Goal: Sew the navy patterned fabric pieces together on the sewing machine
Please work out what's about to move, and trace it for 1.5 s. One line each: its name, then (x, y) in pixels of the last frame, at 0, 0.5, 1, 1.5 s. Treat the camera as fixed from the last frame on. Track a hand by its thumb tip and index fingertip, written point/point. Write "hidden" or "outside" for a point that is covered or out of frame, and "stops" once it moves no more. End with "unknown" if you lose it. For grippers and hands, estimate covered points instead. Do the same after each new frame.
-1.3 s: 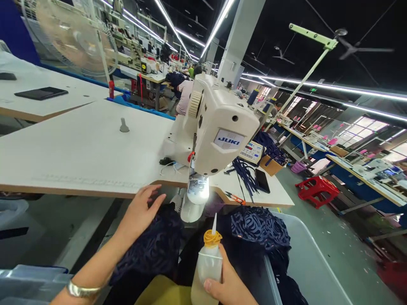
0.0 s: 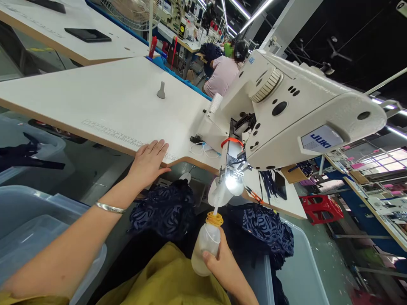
oil squeeze bottle with yellow cap: (207, 244) (214, 245) (220, 236) (225, 238)
right hand: (204, 255)/(209, 224) (214, 245)/(213, 226) (227, 233)/(216, 225) (235, 229)/(218, 221)

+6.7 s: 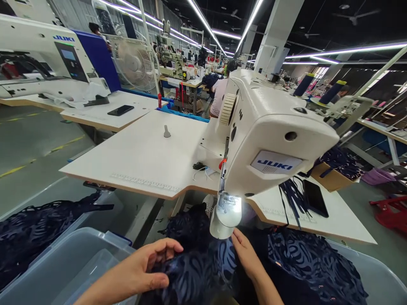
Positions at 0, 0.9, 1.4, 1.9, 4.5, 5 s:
navy patterned fabric piece: (198, 271) (225, 278) (228, 278) (229, 274) (235, 236) (240, 228)
left hand: (169, 283)/(180, 251) (215, 290)/(213, 289) (191, 258)/(176, 266) unknown
right hand: (229, 236)/(221, 229) (242, 244)/(240, 249) (255, 248)/(251, 252) (258, 247)/(256, 250) (236, 216)/(236, 214) (241, 197)/(238, 198)

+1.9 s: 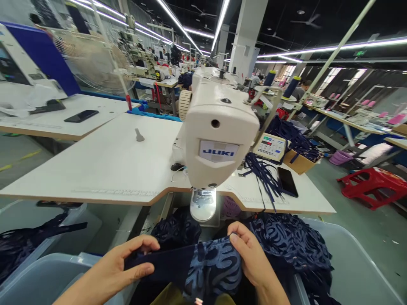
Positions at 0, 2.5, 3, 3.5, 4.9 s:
navy patterned fabric piece: (205, 268) (208, 230) (215, 222) (216, 216) (214, 210)
right hand: (231, 236)/(231, 240) (210, 210)/(210, 209) (216, 192)/(213, 193) (212, 187)/(202, 186) (208, 184)/(201, 177)

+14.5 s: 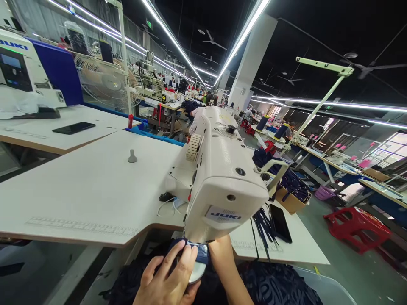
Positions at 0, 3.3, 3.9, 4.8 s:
navy patterned fabric piece: (203, 267) outside (203, 280) (204, 276)
left hand: (199, 274)/(202, 253) (180, 281)/(183, 266) (179, 276)/(202, 260) (178, 274)/(199, 251)
right hand: (206, 229)/(202, 222) (195, 276)/(190, 273) (209, 241)/(208, 240) (209, 232)/(203, 231)

